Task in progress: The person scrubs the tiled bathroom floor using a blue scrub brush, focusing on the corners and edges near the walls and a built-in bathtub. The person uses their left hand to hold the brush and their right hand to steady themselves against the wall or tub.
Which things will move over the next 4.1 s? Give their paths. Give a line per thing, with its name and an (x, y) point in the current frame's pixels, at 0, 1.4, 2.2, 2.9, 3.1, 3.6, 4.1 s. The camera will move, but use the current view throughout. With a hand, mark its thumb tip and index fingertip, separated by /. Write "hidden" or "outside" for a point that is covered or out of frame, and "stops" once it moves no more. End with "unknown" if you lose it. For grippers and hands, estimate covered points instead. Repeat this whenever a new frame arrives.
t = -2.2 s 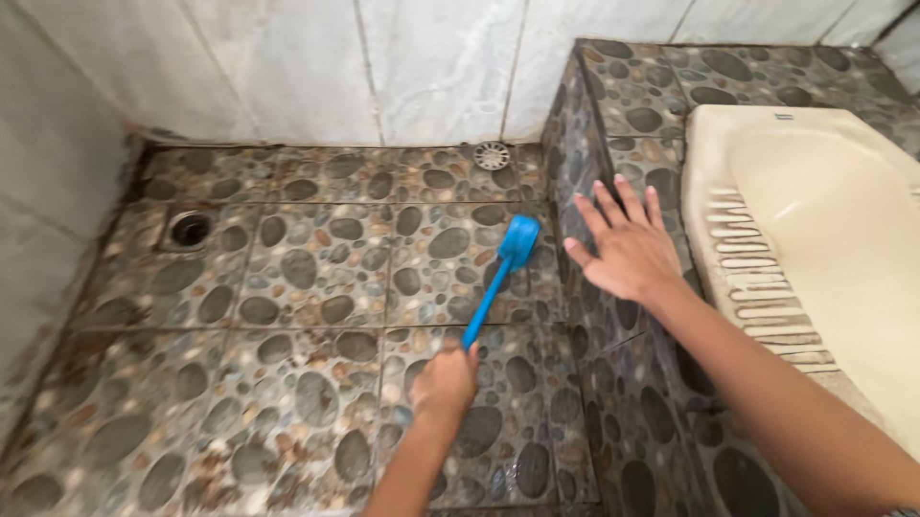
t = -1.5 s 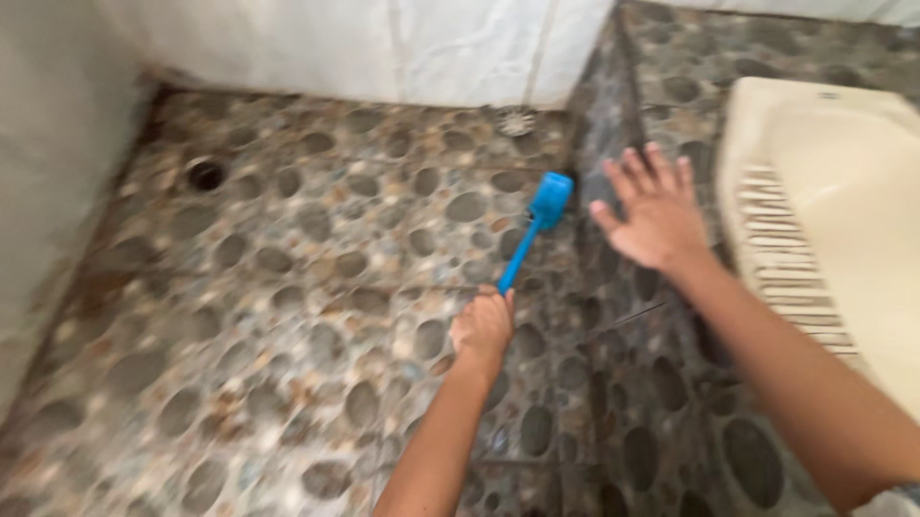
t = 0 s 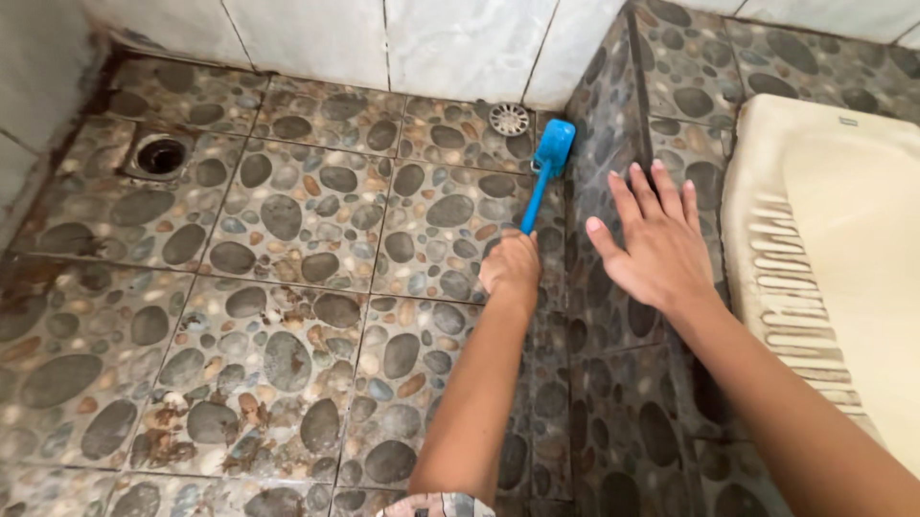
blue scrub brush: (545, 172) (481, 301) (526, 221) (401, 400) (397, 406) (399, 405) (420, 340)
left hand: (534, 232)/(512, 248) (439, 382)/(413, 391) (499, 288)/(473, 301) (349, 506)/(315, 512) (349, 504)/outside (382, 489)/(389, 478) (362, 428)/(375, 438)
right hand: (595, 225)/(620, 175) (602, 221)/(624, 172) (598, 222)/(624, 175) (604, 239)/(610, 188) (562, 303)/(539, 263) (392, 418)/(402, 431) (415, 368)/(426, 376)

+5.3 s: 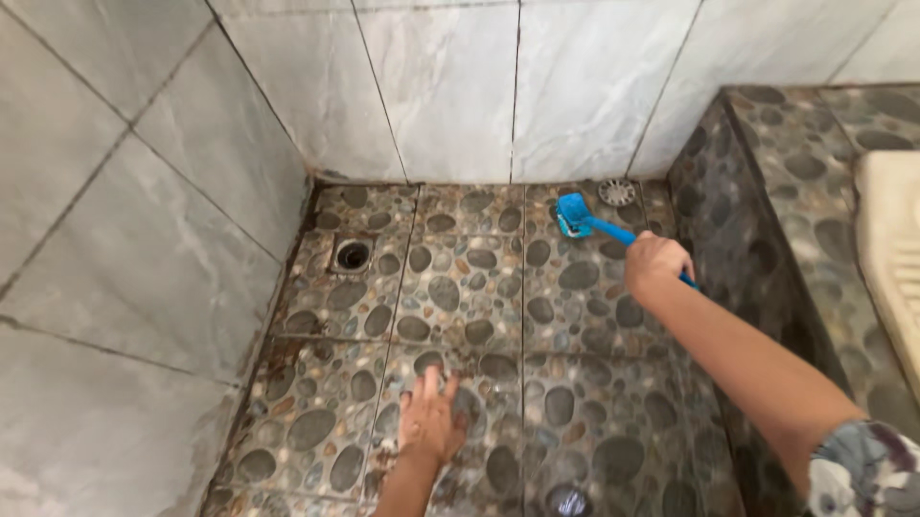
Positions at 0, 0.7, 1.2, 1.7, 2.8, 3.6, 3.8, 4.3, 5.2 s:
blue scrub brush: (607, 228) (673, 208) (664, 246) (661, 218) (666, 247) (669, 240) (651, 220) (642, 219) (590, 219)
left hand: (461, 418)/(454, 376) (545, 290)/(558, 259) (532, 260)/(539, 235) (520, 258)/(520, 232) (515, 246)/(502, 216) (526, 241)/(514, 209) (517, 246)/(503, 219) (502, 300)/(496, 263) (452, 332)/(434, 310)
right hand: (644, 265)/(656, 248) (703, 230)/(705, 232) (706, 277)/(717, 264) (682, 269)/(694, 258) (690, 302)/(703, 293) (710, 268)/(701, 244) (680, 252)/(675, 232) (687, 243)/(666, 222) (635, 236)/(625, 214)

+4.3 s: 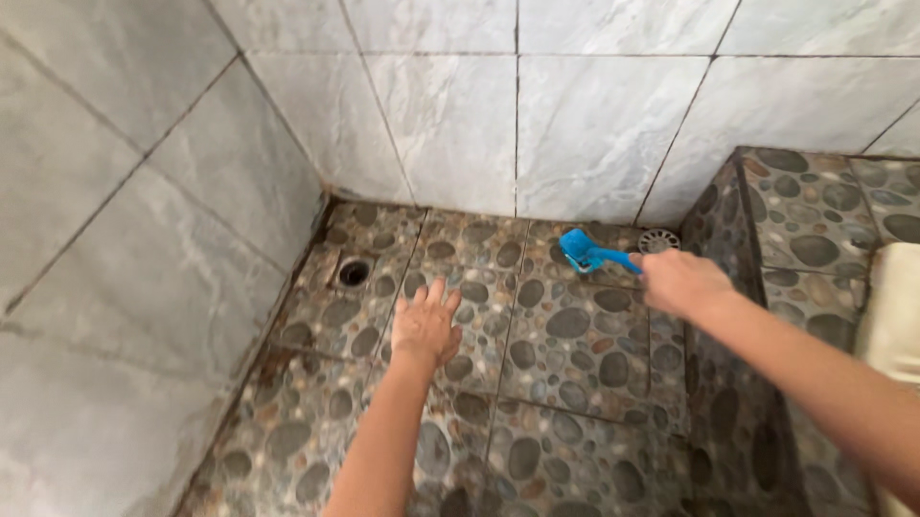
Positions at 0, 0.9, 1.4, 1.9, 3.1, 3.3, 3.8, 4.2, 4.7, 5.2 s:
blue scrub brush: (607, 256) (554, 251) (567, 255) (612, 268) (534, 247) (502, 233) (585, 315) (521, 270) (475, 240) (558, 322)
left hand: (456, 330)/(454, 291) (408, 358)/(393, 332) (425, 363)/(410, 332) (387, 372)/(366, 342) (377, 367)/(361, 347) (376, 363)/(361, 347) (368, 361)/(370, 349) (375, 361)/(376, 347) (368, 358)/(367, 344) (367, 360)/(368, 344)
right hand: (649, 285)/(632, 260) (597, 274)/(590, 249) (609, 282)/(607, 258) (666, 290)/(661, 268) (582, 268)/(574, 244) (539, 256)/(539, 242) (656, 352)/(640, 318) (576, 295)/(566, 268) (510, 264)/(505, 245) (632, 361)/(615, 328)

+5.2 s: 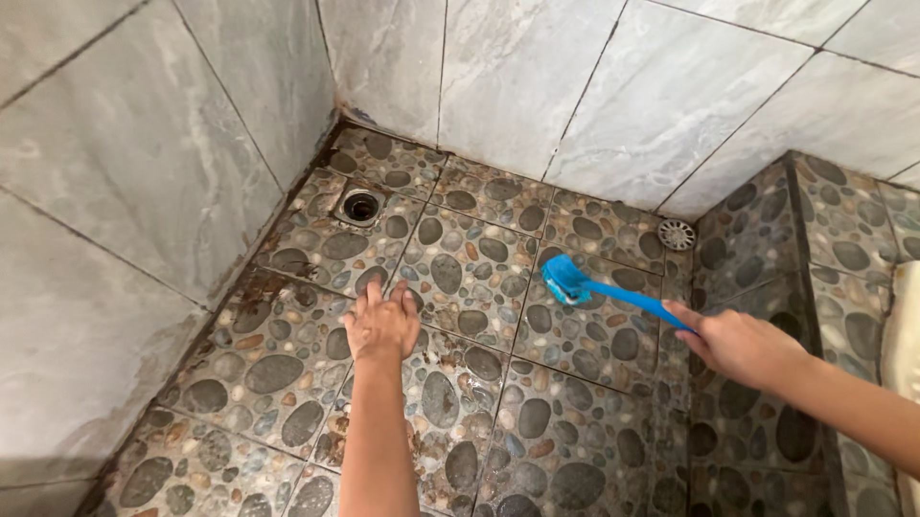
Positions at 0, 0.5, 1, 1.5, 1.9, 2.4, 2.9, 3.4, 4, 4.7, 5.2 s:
blue scrub brush: (607, 290) (511, 194) (522, 217) (566, 281) (484, 195) (472, 195) (555, 294) (486, 215) (463, 198) (511, 274) (422, 180)
left hand: (405, 297)/(401, 282) (408, 296)/(402, 284) (403, 295)/(397, 280) (404, 296)/(400, 280) (406, 298)/(400, 285) (398, 293)/(393, 280) (402, 288)/(397, 272) (402, 289)/(396, 275) (399, 283)/(383, 269) (402, 283)/(385, 271) (402, 289)/(383, 278)
right hand: (681, 336)/(664, 303) (553, 220)/(548, 204) (568, 251)/(559, 227) (636, 327)/(622, 292) (525, 225)/(521, 208) (512, 233)/(508, 208) (629, 339)/(612, 300) (537, 247)/(528, 224) (506, 232)/(503, 210) (587, 315)/(570, 286) (456, 210)/(455, 192)

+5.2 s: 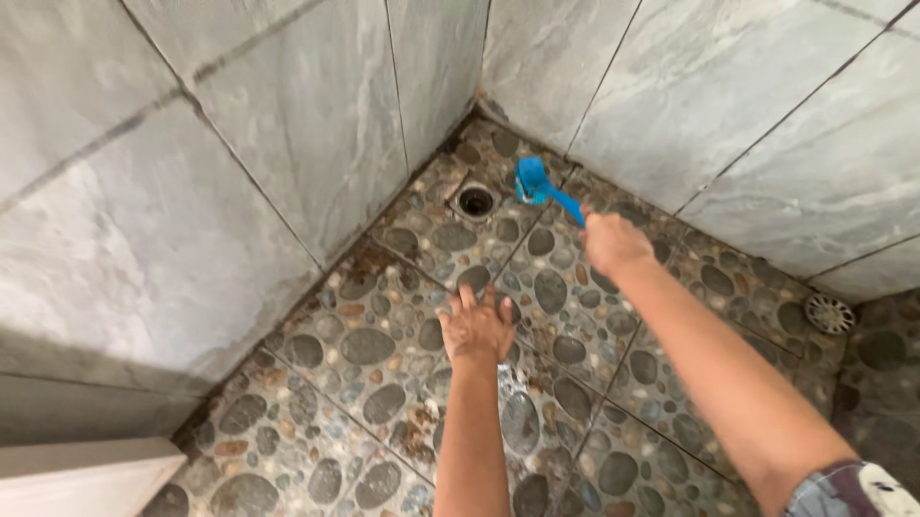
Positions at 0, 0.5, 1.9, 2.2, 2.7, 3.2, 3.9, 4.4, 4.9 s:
blue scrub brush: (552, 192) (549, 253) (241, 381) (292, 334) (408, 205) (345, 269) (300, 319) (392, 206) (376, 249)
left hand: (506, 302)/(486, 284) (523, 298)/(506, 306) (185, 463)/(156, 469) (243, 416)/(232, 411) (388, 256)/(384, 264) (312, 342)/(299, 341) (265, 409)/(236, 407) (375, 267)/(355, 273) (341, 317)/(317, 318)
right hand: (582, 232)/(584, 212) (588, 311)/(584, 276) (536, 378)/(548, 349) (532, 372)/(543, 342) (561, 354)/(566, 331) (552, 364)/(559, 323) (514, 345)/(526, 291) (539, 326)/(557, 274) (562, 330)/(583, 282)

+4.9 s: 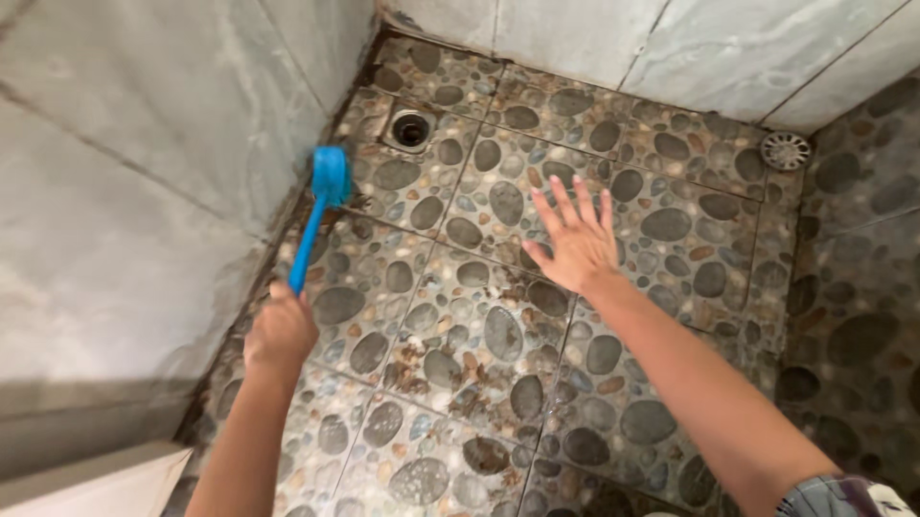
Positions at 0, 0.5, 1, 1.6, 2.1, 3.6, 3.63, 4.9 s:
blue scrub brush: (316, 215) (217, 445) (280, 288) (329, 171) (316, 336) (337, 216) (336, 225) (358, 185)
left hand: (304, 294)/(281, 302) outside (273, 379)/(247, 384) (338, 242)/(323, 248) (306, 434)/(273, 426) (335, 297)/(312, 300) (333, 311)/(310, 315) (352, 257)/(330, 266)
right hand: (525, 243)/(535, 189) (505, 254)/(505, 198) (501, 251)/(499, 200) (519, 252)/(520, 200) (518, 254)/(515, 200) (524, 253)/(522, 202) (524, 253)/(521, 202) (530, 251)/(530, 207)

